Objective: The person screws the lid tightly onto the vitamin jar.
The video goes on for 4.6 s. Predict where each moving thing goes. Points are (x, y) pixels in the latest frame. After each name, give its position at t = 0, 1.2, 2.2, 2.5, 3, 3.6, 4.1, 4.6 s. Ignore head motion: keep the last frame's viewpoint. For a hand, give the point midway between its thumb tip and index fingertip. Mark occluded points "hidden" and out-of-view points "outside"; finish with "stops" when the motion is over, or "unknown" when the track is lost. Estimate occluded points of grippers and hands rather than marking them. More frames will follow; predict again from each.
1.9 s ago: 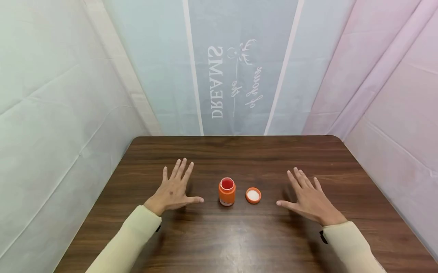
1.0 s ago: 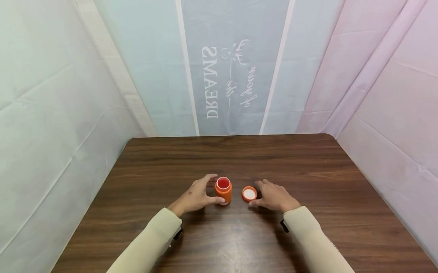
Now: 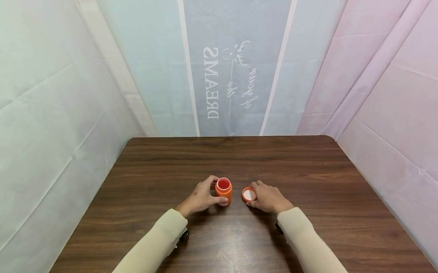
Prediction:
orange jar lid with white liner: (249, 195) (248, 186) (245, 185) (243, 186) (240, 186) (237, 188) stops
right hand: (253, 198) (250, 190) (245, 188) (244, 189) (243, 190) (238, 190) stops

